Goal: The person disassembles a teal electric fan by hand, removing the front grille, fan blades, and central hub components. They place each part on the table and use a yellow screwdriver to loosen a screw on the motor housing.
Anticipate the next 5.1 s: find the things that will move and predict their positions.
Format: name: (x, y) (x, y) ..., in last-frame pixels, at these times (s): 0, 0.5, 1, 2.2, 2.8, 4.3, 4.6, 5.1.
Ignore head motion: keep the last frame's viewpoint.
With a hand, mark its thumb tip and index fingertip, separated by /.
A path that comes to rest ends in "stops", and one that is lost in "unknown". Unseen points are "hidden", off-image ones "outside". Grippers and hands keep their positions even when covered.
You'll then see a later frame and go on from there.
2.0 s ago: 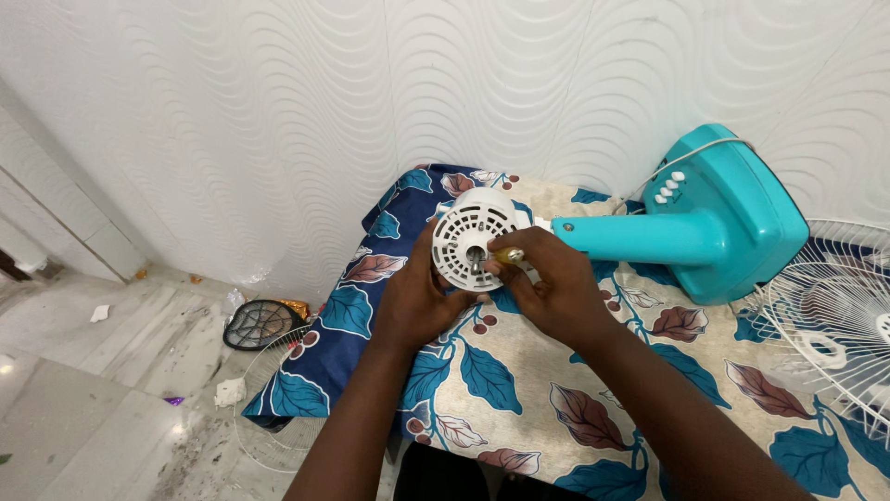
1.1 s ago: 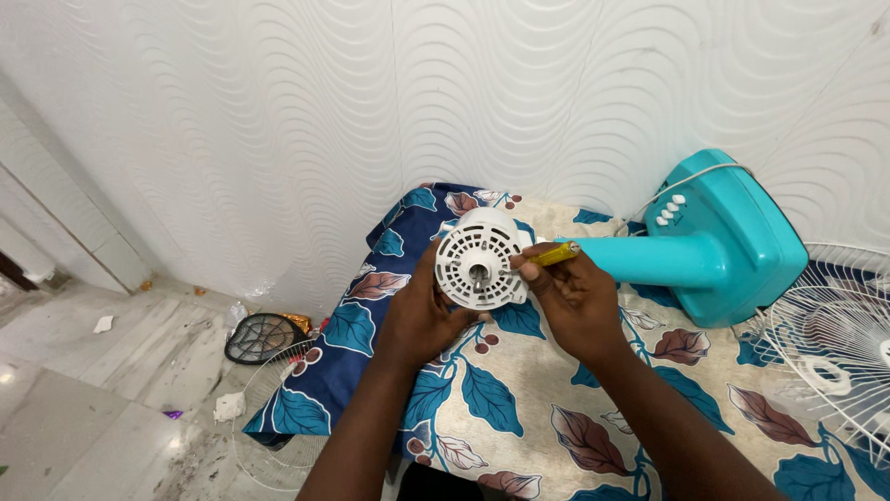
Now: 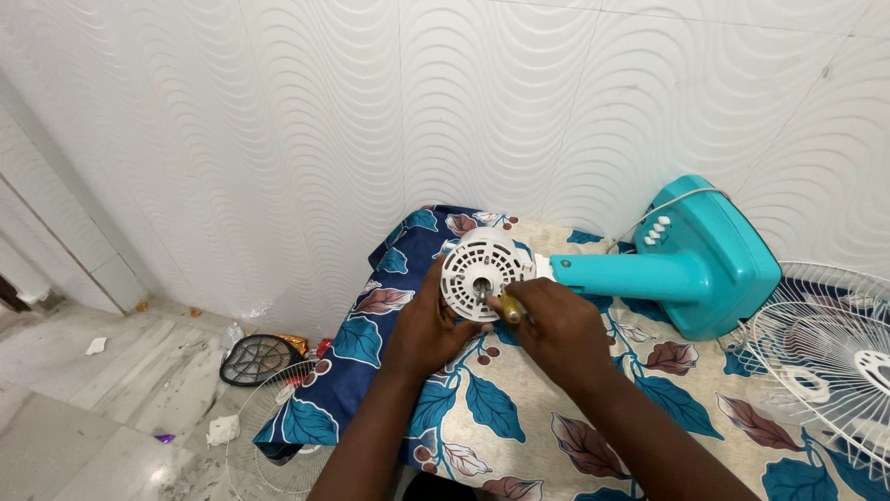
yellow screwdriver: (508, 306) (497, 306) (521, 287) (504, 303) (508, 303) (503, 357) (500, 357) (476, 347)
left hand: (487, 325)/(441, 253) (483, 324)/(443, 254) (487, 325)/(445, 255) (485, 327)/(442, 258) (487, 327)/(444, 257) (480, 318)/(441, 289) (478, 322)/(439, 292) (460, 324)/(439, 289)
right hand: (502, 310)/(510, 289) (504, 313)/(496, 289) (509, 297)/(513, 278) (495, 314)/(501, 285) (499, 310)/(504, 284) (488, 348)/(487, 314) (503, 364)/(483, 314) (483, 347)/(470, 311)

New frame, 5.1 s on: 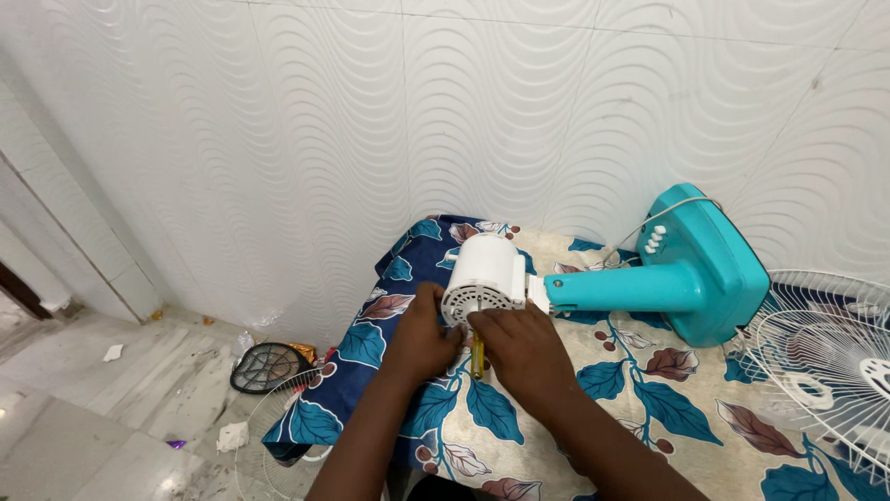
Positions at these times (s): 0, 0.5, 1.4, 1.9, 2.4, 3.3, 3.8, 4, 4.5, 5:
yellow screwdriver: (478, 351) (475, 334) (470, 328) (466, 329) (469, 322) (464, 320) (460, 324) (462, 323) (464, 323) (469, 316)
left hand: (463, 329)/(442, 294) (482, 342)/(463, 369) (462, 318)/(461, 350) (453, 323)/(463, 350) (464, 317)/(460, 339) (465, 317)/(455, 336) (467, 321)/(448, 324) (469, 323)/(450, 324) (471, 324)/(452, 324) (475, 315)/(458, 331)
right hand: (485, 351)/(473, 315) (480, 340)/(471, 308) (501, 330)/(506, 277) stops

